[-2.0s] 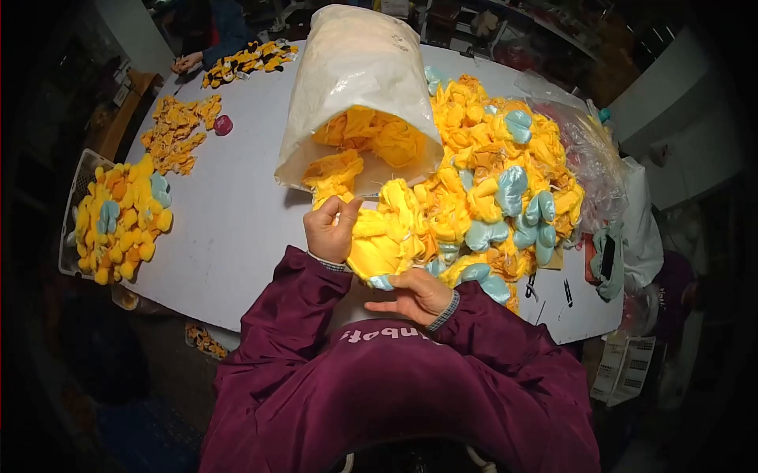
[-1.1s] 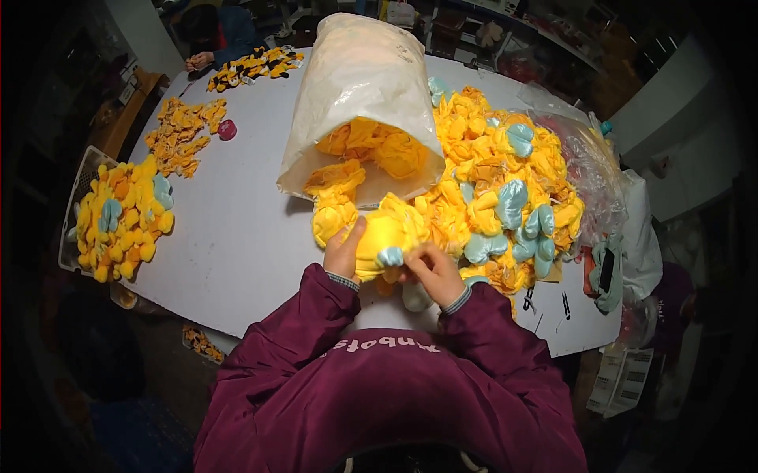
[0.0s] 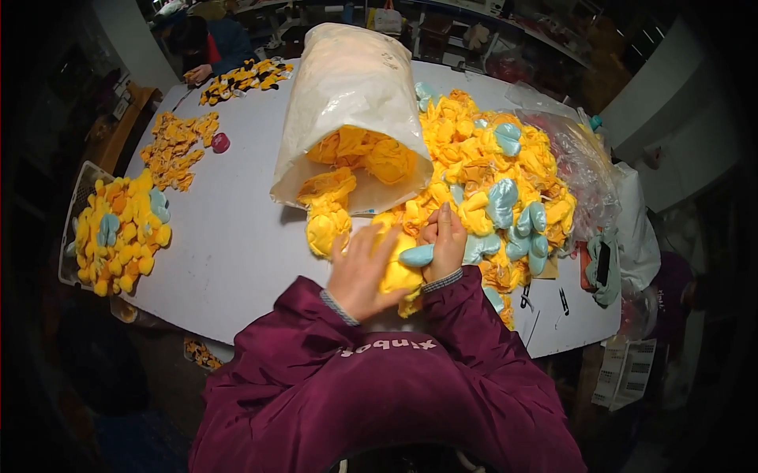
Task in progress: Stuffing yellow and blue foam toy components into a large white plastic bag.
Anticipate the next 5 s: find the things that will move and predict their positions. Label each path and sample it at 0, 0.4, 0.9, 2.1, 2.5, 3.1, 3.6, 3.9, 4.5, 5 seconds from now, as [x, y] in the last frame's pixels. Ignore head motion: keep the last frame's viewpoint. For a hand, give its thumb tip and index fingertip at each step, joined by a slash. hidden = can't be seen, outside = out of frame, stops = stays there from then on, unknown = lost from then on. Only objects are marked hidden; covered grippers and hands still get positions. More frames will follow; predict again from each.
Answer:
yellow plush toy skin with blue wings: [400, 263] [410, 272] [409, 292] [386, 289] [391, 296] [398, 304] [373, 300] [429, 239] [564, 168] [563, 177]
yellow plush toy skin with blue wings: [328, 213] [328, 213] [328, 213] [328, 213] [328, 213] [328, 213] [328, 213] [328, 213] [328, 213] [368, 210]
left hand: [399, 271]/[391, 250] [402, 298]/[396, 280] [416, 300]/[410, 273] [401, 294]/[393, 269] [413, 302]/[401, 281] [393, 310]/[382, 296] [354, 315]/[355, 298] [374, 245]/[378, 229] [317, 229]/[303, 218] [362, 231]/[350, 214]
right hand: [451, 205]/[437, 220] [460, 218]/[454, 243] [399, 251]/[405, 241] [387, 248]/[389, 249] [400, 257]/[404, 262] [462, 235]/[454, 238] [421, 310]/[412, 282] [505, 246]/[504, 205] [534, 186]/[541, 171] [391, 227]/[395, 211]

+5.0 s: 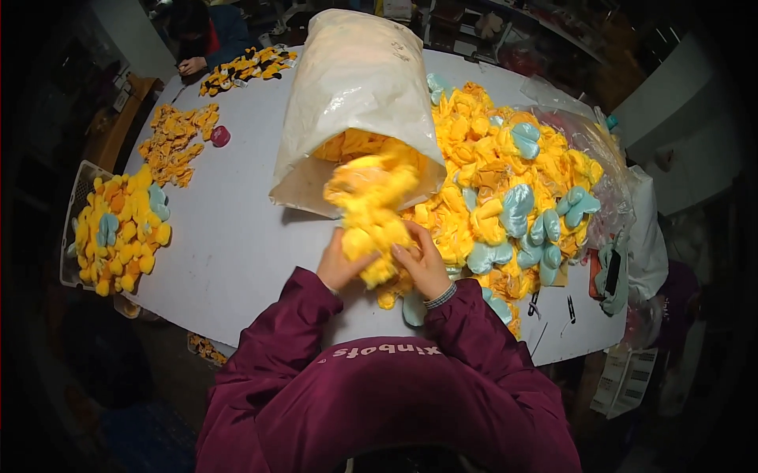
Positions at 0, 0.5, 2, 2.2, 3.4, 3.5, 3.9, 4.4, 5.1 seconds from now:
yellow plush toy skin with blue wings: [373, 219] [342, 246] [373, 248] [396, 248] [361, 279] [361, 277] [378, 288] [378, 314] [380, 301]
left hand: [366, 250]/[353, 229] [339, 273]/[360, 246] [373, 295]/[374, 270] [384, 296]/[387, 272] [322, 247]/[324, 258] [326, 249]/[327, 260] [358, 270]/[354, 273] [374, 290]/[378, 297] [350, 270]/[358, 279]
right hand: [398, 249]/[403, 230] [393, 283]/[392, 263] [397, 318]/[394, 307] [390, 329]/[387, 324] [388, 313]/[392, 299] [373, 321]/[373, 311] [396, 298]/[400, 291] [387, 315]/[389, 306] [402, 321]/[409, 283]

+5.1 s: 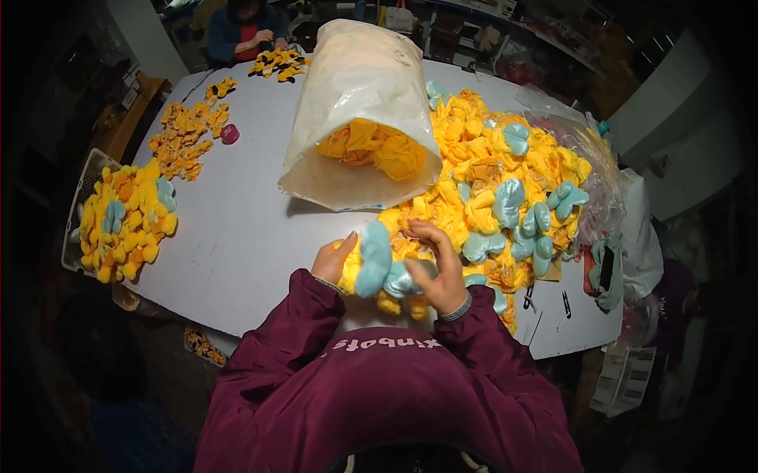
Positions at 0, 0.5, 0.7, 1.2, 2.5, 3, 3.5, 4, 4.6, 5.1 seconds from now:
yellow plush toy skin with blue wings: [381, 265] [403, 270] [503, 197] [506, 147] stops
yellow plush toy skin with blue wings: hidden hidden hidden hidden [363, 249] [334, 246] [317, 245] [341, 246] [368, 237] [418, 238]
left hand: [353, 240]/[360, 250] [381, 242]/[387, 245] [402, 210]/[404, 209] [377, 115]/[375, 114] [356, 246]/[343, 229] [323, 252]/[335, 229] [331, 272]/[331, 241] [343, 287]/[336, 256] [356, 285]/[359, 251] [396, 275]/[384, 239]
right hand: [402, 270]/[408, 235] [475, 214]/[470, 214] [565, 153]/[568, 146] [509, 168]/[515, 153] [381, 267]/[381, 254] [375, 264]/[367, 249] [382, 295]/[371, 280] [393, 295]/[391, 280] [379, 304]/[378, 299] [390, 291]/[385, 284]

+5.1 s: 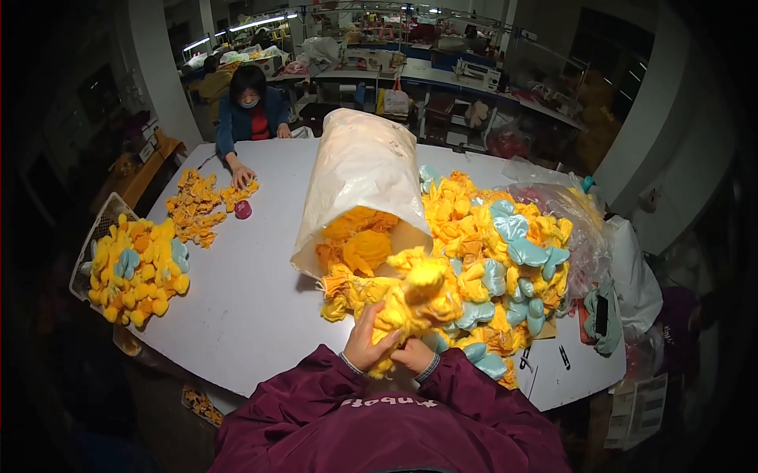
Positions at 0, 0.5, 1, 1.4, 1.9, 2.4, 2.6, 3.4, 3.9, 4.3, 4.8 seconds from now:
yellow plush toy skin with blue wings: [411, 302] [401, 296] [388, 311] [401, 321] [423, 277] [557, 179] [533, 221] stops
yellow plush toy skin with blue wings: [349, 293] [349, 293] [349, 293] [349, 293] [349, 293] [391, 270] [393, 268] [383, 298] [369, 345] [375, 340] [371, 332]
left hand: [393, 332]/[384, 304] [367, 304]/[365, 302] [355, 309]/[351, 303] [389, 324]/[390, 312] [390, 277]/[391, 261] [359, 286]/[357, 265] [362, 288]/[363, 265] [360, 317]/[361, 311] [366, 339]/[366, 336] [357, 356]/[351, 352] [374, 350]/[375, 329]
right hand: [389, 348]/[385, 343] [389, 338]/[381, 333] [411, 333]/[399, 333] [387, 359]/[389, 369] [451, 317]/[443, 318] [545, 219]/[551, 213] [528, 255]/[532, 248] [406, 314]/[406, 309] [398, 372]/[411, 368] [403, 342]/[404, 352] [399, 368]/[406, 367]

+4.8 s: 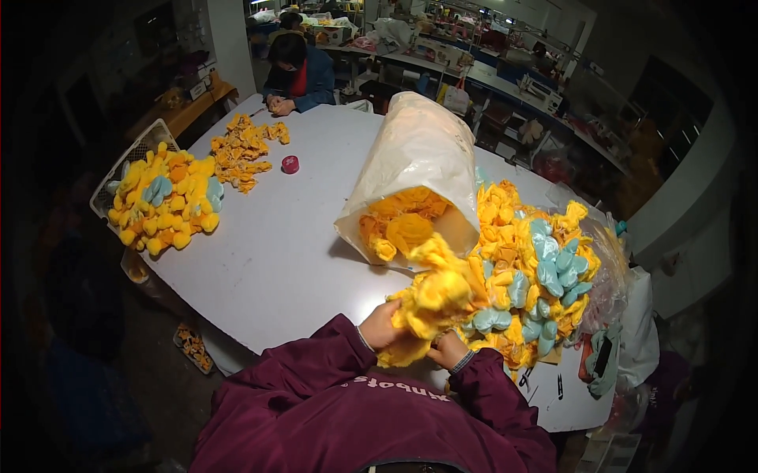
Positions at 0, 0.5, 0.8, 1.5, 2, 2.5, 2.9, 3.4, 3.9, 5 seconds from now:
yellow plush toy skin with blue wings: [431, 302] [420, 288] [441, 272] [470, 273] [455, 256] [436, 296] [432, 303] [462, 291] [433, 328] [441, 319]
left hand: [415, 323]/[419, 302] [438, 322]/[439, 307] [429, 305]/[428, 298] [451, 305]/[450, 276] [440, 297]/[423, 273] [417, 290]/[411, 287] [407, 278]/[404, 281] [422, 321]/[436, 267] [406, 306]/[409, 298] [430, 330]/[433, 299]
right hand: [428, 348]/[434, 348] [443, 316]/[448, 305] [429, 336]/[428, 322] [439, 310]/[433, 296] [428, 303]/[422, 288] [436, 342]/[419, 337] [424, 329]/[422, 343] [461, 325]/[451, 336] [417, 365]/[416, 380] [450, 323]/[452, 312]

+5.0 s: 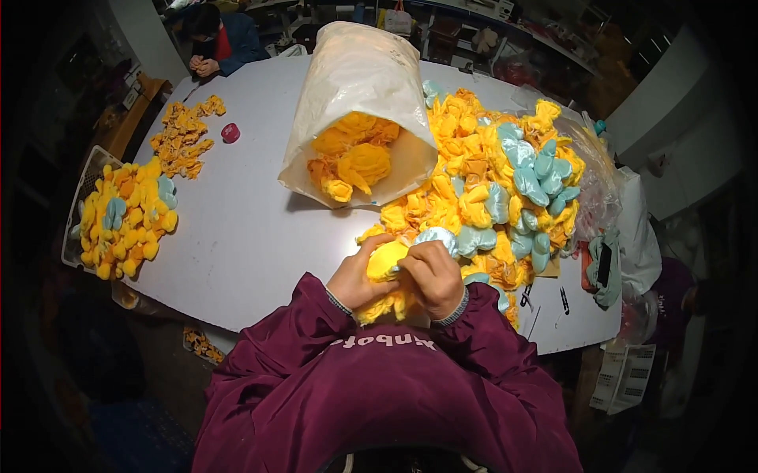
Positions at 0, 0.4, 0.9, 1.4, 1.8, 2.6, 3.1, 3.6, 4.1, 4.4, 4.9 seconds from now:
yellow plush toy skin with blue wings: [394, 270] [406, 288] [414, 287] [478, 194] [517, 113] [460, 145] stops
yellow and orange plush toy skin: [356, 169] [356, 169] [356, 169] [356, 169] [356, 169] [369, 182] [373, 236] [384, 224] [393, 208] [414, 211] [404, 207]
left hand: [390, 281]/[386, 245] [394, 284]/[399, 264] [413, 298]/[416, 272] [445, 225]/[457, 189] [431, 210]/[440, 179] [350, 183]/[350, 168] [359, 242]/[366, 227] [365, 253]/[358, 242] [377, 261]/[381, 250] [382, 255]/[387, 244] [385, 242]/[383, 245]
right hand: [406, 272]/[404, 260] [437, 251]/[438, 234] [456, 217]/[454, 216] [559, 117]/[551, 131] [604, 60]/[594, 66] [425, 155]/[423, 148] [396, 229]/[401, 225] [418, 246]/[422, 240] [391, 267]/[389, 248] [396, 263]/[394, 246] [399, 258]/[397, 250]

